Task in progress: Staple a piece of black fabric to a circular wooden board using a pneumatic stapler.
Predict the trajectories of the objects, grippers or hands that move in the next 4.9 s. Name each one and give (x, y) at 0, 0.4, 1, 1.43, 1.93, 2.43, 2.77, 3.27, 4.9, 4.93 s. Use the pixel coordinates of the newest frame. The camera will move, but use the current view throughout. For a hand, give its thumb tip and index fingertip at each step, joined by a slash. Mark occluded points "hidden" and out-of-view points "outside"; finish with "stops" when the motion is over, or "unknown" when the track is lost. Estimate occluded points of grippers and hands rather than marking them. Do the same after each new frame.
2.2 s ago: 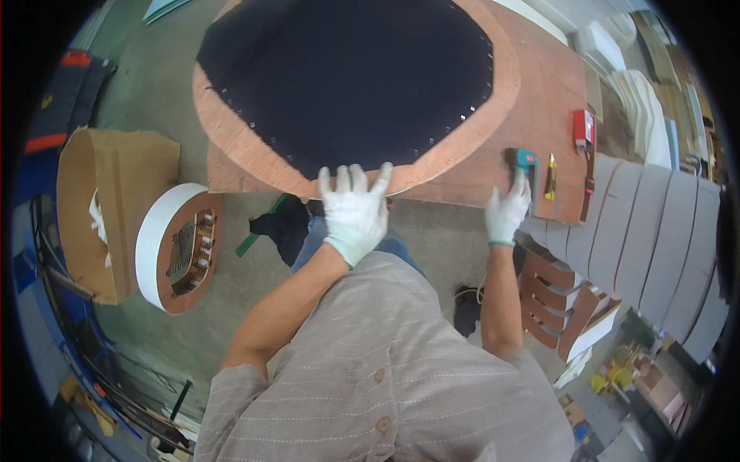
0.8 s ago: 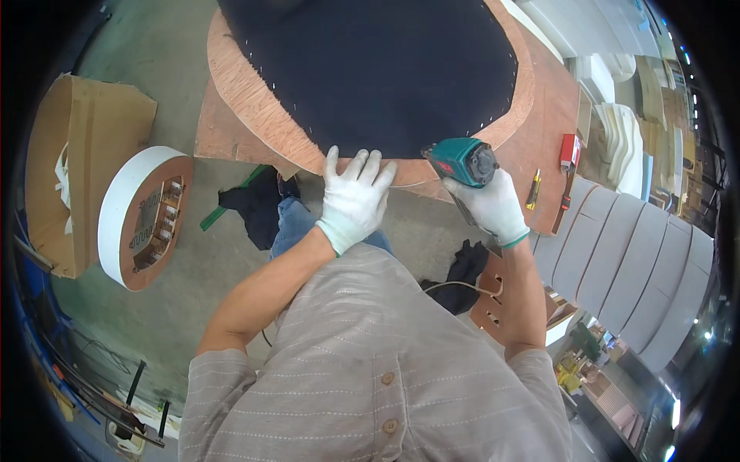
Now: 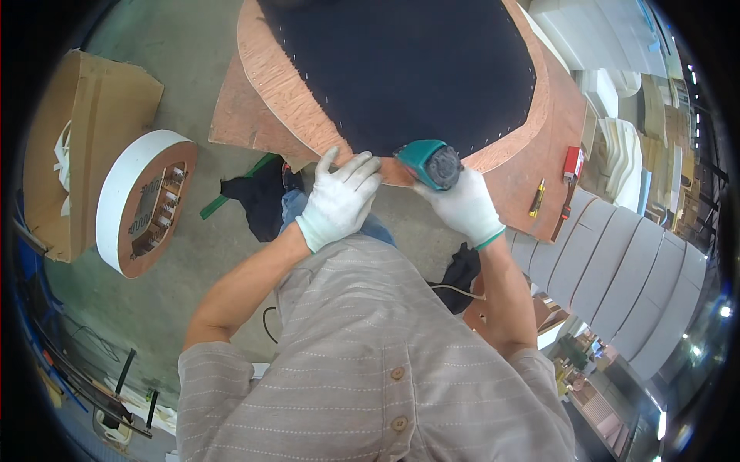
teal pneumatic stapler: (430, 165) (410, 156) (381, 140) (503, 200) (513, 199) (523, 175) stops
round wooden board: (395, 64) (395, 64) (395, 64) (395, 64) (392, 56) (393, 62) (401, 53) (416, 55) (436, 51) (436, 51)
black fabric piece: (404, 64) (404, 64) (404, 64) (404, 64) (391, 53) (384, 59) (386, 53) (395, 66) (410, 47) (411, 48)
left hand: (367, 193)/(378, 178) (332, 209)/(345, 201) (279, 203)/(290, 187) (224, 89)/(203, 77) outside outside outside (325, 142)/(320, 148) (401, 156)/(410, 134) (399, 160)/(413, 134)
right hand: (418, 187)/(430, 182) (394, 180)/(406, 172) (367, 166)/(383, 156) (487, 194)/(490, 191) (501, 201)/(517, 200) (485, 170)/(469, 162) (514, 128)/(501, 138) (531, 1)/outside (463, 183)/(474, 164) (480, 176)/(491, 159)

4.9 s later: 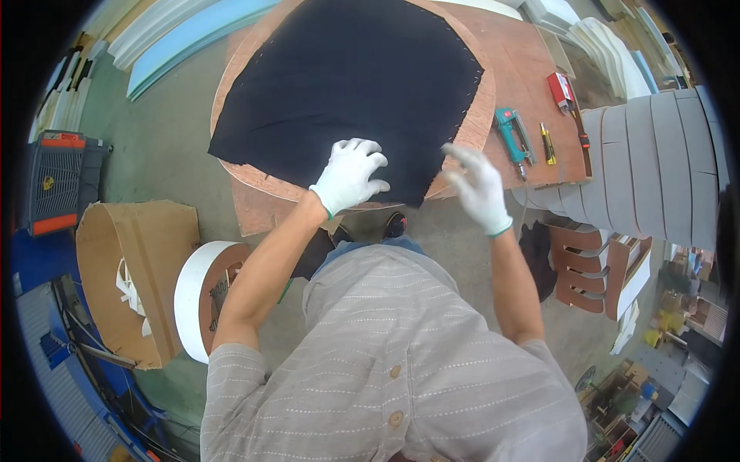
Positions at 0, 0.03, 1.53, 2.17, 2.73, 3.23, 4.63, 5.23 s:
left hand: (385, 187)/(382, 165) (384, 190)/(383, 164) (365, 172)/(370, 170) (398, 193)/(402, 160) (387, 175)/(391, 173) (385, 179)/(390, 175) (393, 181)/(401, 172) (395, 183)/(402, 173)
right hand: (438, 180)/(435, 161) (450, 167)/(449, 147) (423, 180)/(423, 160) (416, 173)/(417, 173) (426, 176)/(422, 159) (419, 167)/(420, 167) (422, 180)/(416, 169) (420, 173)/(417, 167)

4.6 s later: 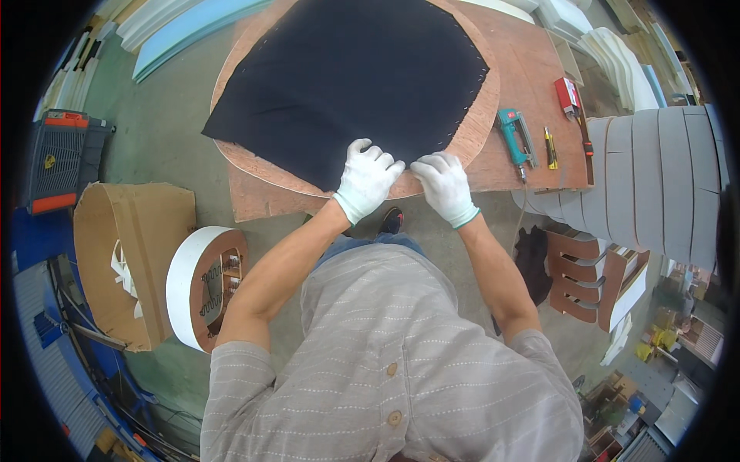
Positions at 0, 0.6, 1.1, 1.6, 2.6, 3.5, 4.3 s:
teal pneumatic stapler: (515, 137) (515, 137) (515, 137) (514, 134) (467, 154) (463, 157) (459, 173)
black fabric piece: (353, 84) (362, 83) (362, 87) (372, 86) (366, 95) stops
left hand: (391, 173)/(399, 165) (392, 176)/(401, 166) (397, 182)/(406, 172) (390, 184)/(405, 169) (398, 189)/(411, 171) (403, 189)/(413, 172) (402, 196)/(410, 174)
right hand: (420, 175)/(415, 163) (419, 167)/(416, 161) (436, 174)/(432, 163) (496, 160)/(508, 144) (463, 172)/(465, 160) (461, 174)/(463, 168) (455, 189)/(460, 182)

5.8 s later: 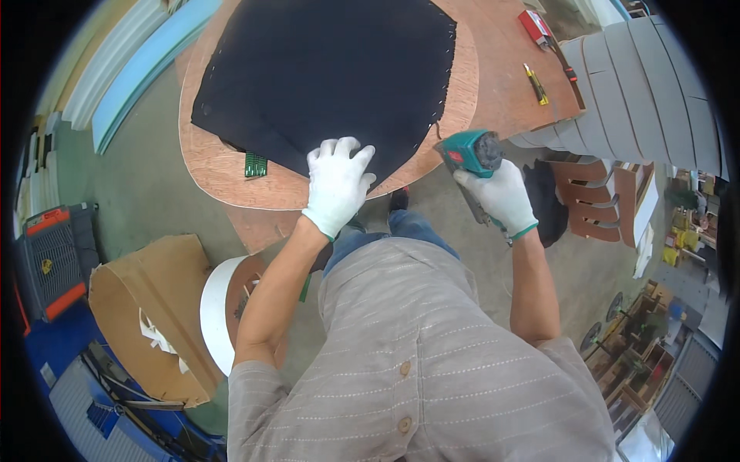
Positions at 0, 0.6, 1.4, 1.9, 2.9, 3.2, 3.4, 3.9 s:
teal pneumatic stapler: (469, 159) (490, 142) (513, 123) (505, 107) (501, 117) stops
left hand: (369, 176)/(371, 150) (328, 181)/(327, 156) (256, 168)/(232, 157) (354, 191)/(356, 164) (358, 191)/(356, 183) (362, 180)/(353, 159) (367, 177)/(365, 150) (355, 168)/(362, 163)
right hand: (458, 174)/(466, 165) (473, 150)/(477, 144) (500, 123)/(500, 123) (496, 110)/(507, 109) (382, 173)/(373, 164) (383, 173)/(381, 170) (385, 172)/(382, 168) (406, 173)/(413, 148)

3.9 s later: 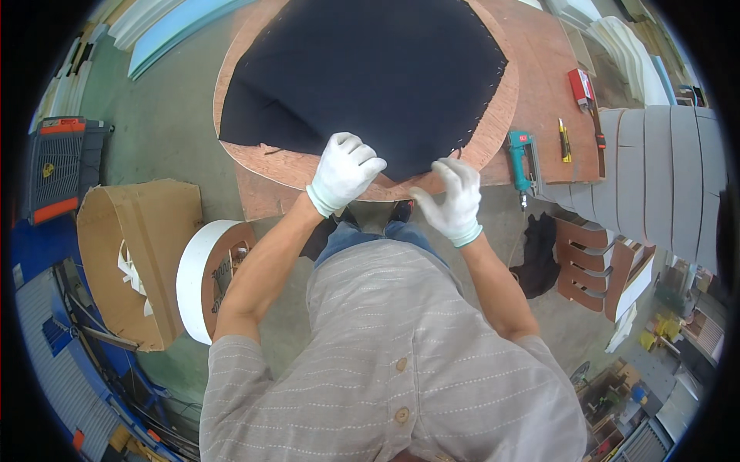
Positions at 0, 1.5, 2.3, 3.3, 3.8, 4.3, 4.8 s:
left hand: (373, 168)/(381, 165) (352, 153)/(359, 149) (371, 174)/(378, 167) (371, 169)/(374, 165) (378, 169)/(385, 160) (379, 165)/(390, 157) (371, 180)/(380, 172)
right hand: (419, 187)/(433, 165) (400, 173)/(404, 175) (408, 182)/(413, 167) (395, 175)/(396, 161) (405, 167)/(400, 158) (396, 164)/(398, 162) (502, 176)/(517, 164)

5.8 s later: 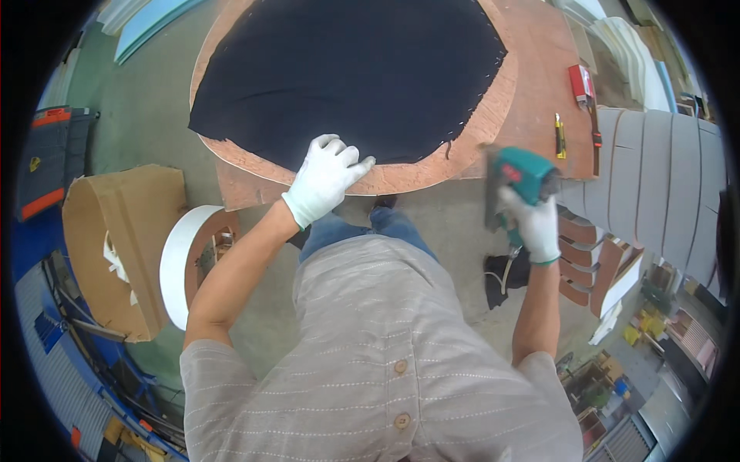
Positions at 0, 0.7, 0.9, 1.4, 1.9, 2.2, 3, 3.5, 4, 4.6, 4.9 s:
teal pneumatic stapler: (520, 182) (423, 161) (407, 164) (365, 166) (482, 176) (534, 176) (524, 139) stops
black fabric piece: (349, 75) (346, 78) (343, 82) (336, 77) (336, 77) (360, 64) (356, 81) (347, 79) (348, 77) (347, 70) (350, 70)
left hand: (348, 173)/(371, 160) (350, 178)/(372, 164) (344, 186)/(365, 168) (326, 198)/(342, 180) (298, 177)/(297, 146) (219, 50)/(185, 51) (217, 85)/(206, 101) (356, 166)/(354, 140) (367, 162)/(369, 147) (354, 155)/(369, 145) (364, 168)/(373, 158)
right hand: (503, 191)/(509, 164) (429, 185)/(437, 173) (419, 188)/(430, 180) (379, 192)/(392, 183) (475, 178)/(477, 181) (521, 176)/(531, 171) (513, 77)/(511, 72) (400, 163)/(393, 142) (408, 158)/(403, 153) (394, 154)/(391, 149) (402, 176)/(398, 172)

